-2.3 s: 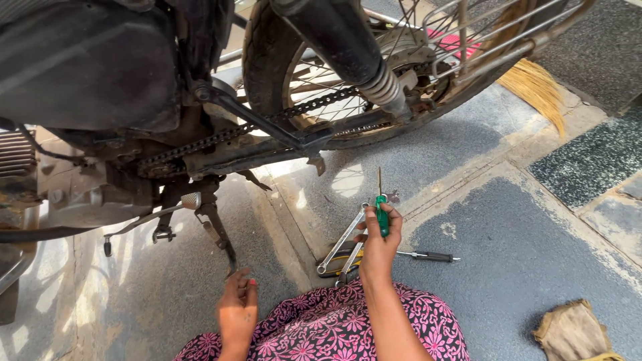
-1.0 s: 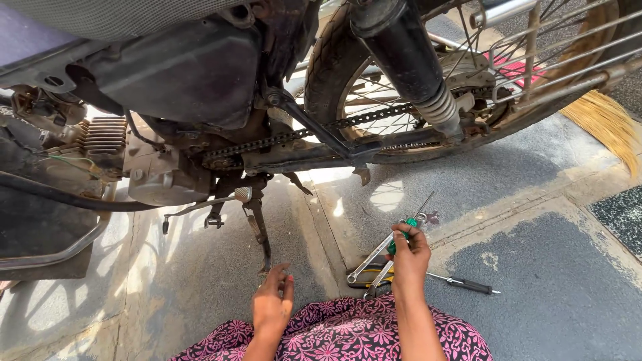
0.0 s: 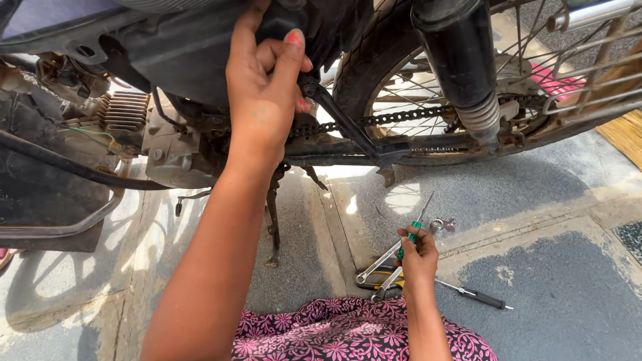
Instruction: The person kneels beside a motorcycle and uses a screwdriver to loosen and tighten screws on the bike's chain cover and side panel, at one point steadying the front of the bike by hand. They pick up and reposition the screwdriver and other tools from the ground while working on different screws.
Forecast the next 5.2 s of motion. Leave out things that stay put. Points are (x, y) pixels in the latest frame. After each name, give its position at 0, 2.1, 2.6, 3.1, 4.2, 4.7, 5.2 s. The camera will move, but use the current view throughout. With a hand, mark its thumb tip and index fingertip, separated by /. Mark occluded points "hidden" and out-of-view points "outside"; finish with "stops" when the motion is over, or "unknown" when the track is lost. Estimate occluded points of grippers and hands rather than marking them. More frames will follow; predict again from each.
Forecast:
motorcycle seat with grey mesh cover: (160, 4) hidden hidden outside hidden hidden outside

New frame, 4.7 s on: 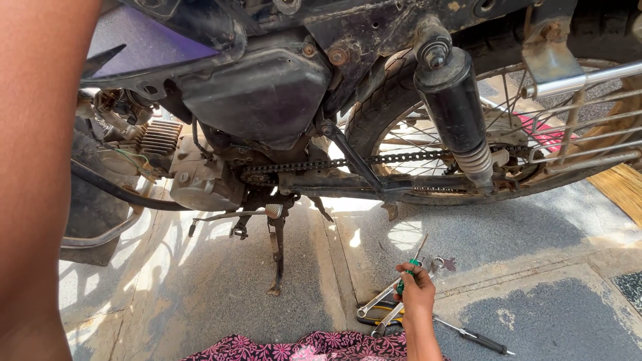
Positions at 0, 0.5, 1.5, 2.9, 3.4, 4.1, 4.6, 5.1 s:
green-handled screwdriver: (411, 268) (410, 263) (405, 269) (402, 271) (405, 272) (405, 266) (482, 284) outside
right hand: (405, 274)/(404, 267) (402, 271)/(402, 264) (396, 275)/(409, 268) (397, 279)/(407, 272) (397, 277)/(409, 271) (400, 273)/(408, 265) (476, 293)/(491, 284) (597, 355)/(618, 349)

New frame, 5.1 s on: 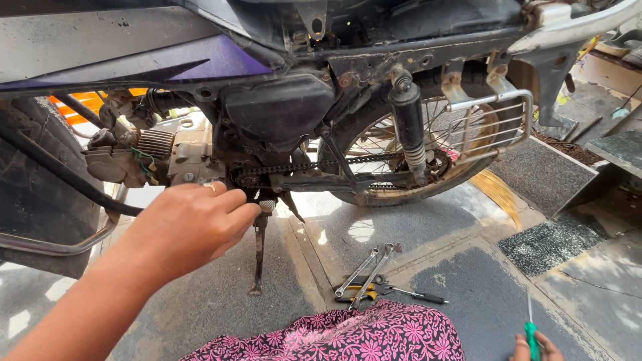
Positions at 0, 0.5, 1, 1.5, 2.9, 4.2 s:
green-handled screwdriver: (531, 334) (436, 255) (415, 196) (399, 139) (397, 139) (379, 111)
rusty side panel screw: (325, 76) (325, 76) (325, 76) (325, 76) (325, 76) (311, 79)
left hand: (240, 226)/(239, 218) (218, 297)/(213, 288) (198, 326)/(198, 312) (238, 315)/(241, 302) (274, 318)/(279, 310) (266, 315)/(271, 304)
right hand: (516, 332)/(527, 325) (436, 268)/(444, 246) (412, 209)/(422, 183) (397, 150)/(405, 130) (401, 146)/(407, 126) (382, 126)/(370, 113)

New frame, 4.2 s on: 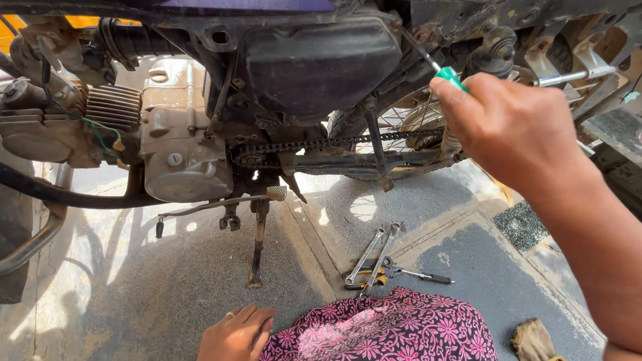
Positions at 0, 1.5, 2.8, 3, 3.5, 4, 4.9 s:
green-handled screwdriver: (449, 79) (454, 80) (446, 115) (445, 115) (450, 115) (451, 113) (448, 120)
rusty side panel screw: (396, 23) (436, 38) (425, 46) (439, 44) (438, 43) (431, 41) (430, 41)
left hand: (269, 323)/(272, 310) (397, 220)/(402, 208) (444, 106)/(458, 120) (444, 107)/(457, 124) stops
right hand: (450, 100)/(437, 82) (428, 123)/(429, 102) (458, 164)/(482, 140) (465, 171)/(462, 150) (471, 172)/(467, 151) (461, 176)/(466, 152) (464, 178)/(465, 153)

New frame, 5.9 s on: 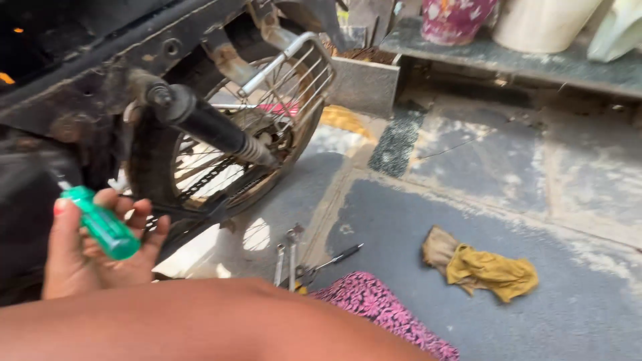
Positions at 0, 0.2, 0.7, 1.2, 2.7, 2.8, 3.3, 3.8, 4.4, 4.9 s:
green-handled screwdriver: (92, 214) (126, 200) (138, 196) (152, 192) (168, 188) (166, 190) (161, 194) (248, 202) (292, 314) (291, 314)
rusty side panel screw: (77, 137) (73, 136) (78, 134) (81, 133) (98, 130) (98, 134) (93, 138) (91, 144) stops
left hand: (73, 192)/(120, 189) (103, 187)/(145, 189) (129, 200)/(160, 187) (137, 184)/(182, 179) (153, 184)/(196, 176) (156, 184)/(197, 176) (155, 184)/(197, 177) (181, 197)/(198, 205) (110, 158)/(96, 155) (105, 158)/(80, 159)
right hand: (60, 190)/(31, 167) (43, 186)/(25, 165) outside (183, 240)/(145, 217) (191, 233)/(177, 202) (204, 232)/(166, 220) (185, 242)/(161, 214) (278, 219)/(289, 197) (306, 302)/(305, 296) (304, 301)/(303, 294)

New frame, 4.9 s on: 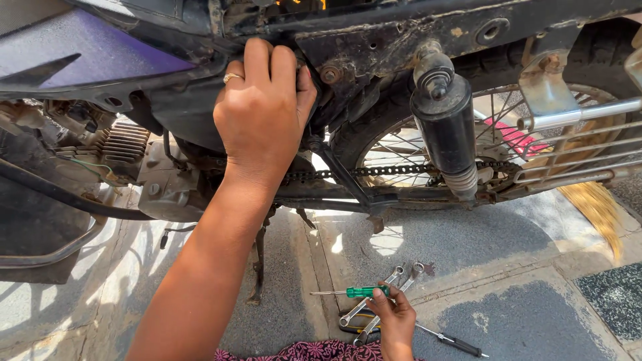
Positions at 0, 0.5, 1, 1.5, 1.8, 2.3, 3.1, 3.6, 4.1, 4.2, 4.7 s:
green-handled screwdriver: (359, 292) (367, 278) (399, 167) (387, 145) (385, 145) (388, 147) (376, 140) (390, 140) (400, 140) (388, 143) (365, 152)
rusty side panel screw: (301, 53) (301, 53) (301, 53) (346, 45) (348, 46) (349, 44) (354, 42) (350, 46) (352, 49) (347, 51) (330, 54)
left hand: (303, 71)/(284, 64) (297, 54)/(282, 71) (257, 253)/(253, 249) (253, 264)/(253, 262) (253, 263)/(252, 261) (252, 262)/(253, 261) (254, 265)/(254, 262) (254, 267)/(254, 263) (281, 258)/(283, 255) (300, 253)/(305, 246) (364, 155)/(390, 190)
right hand: (377, 291)/(379, 284) (382, 282)/(389, 273) (412, 215)/(456, 198) (389, 190)/(430, 178) (389, 188)/(430, 174) (390, 194)/(432, 181) (391, 190)/(391, 179) (399, 206)/(437, 179) (415, 195)/(439, 190) (408, 201)/(421, 197) (372, 209)/(381, 241)

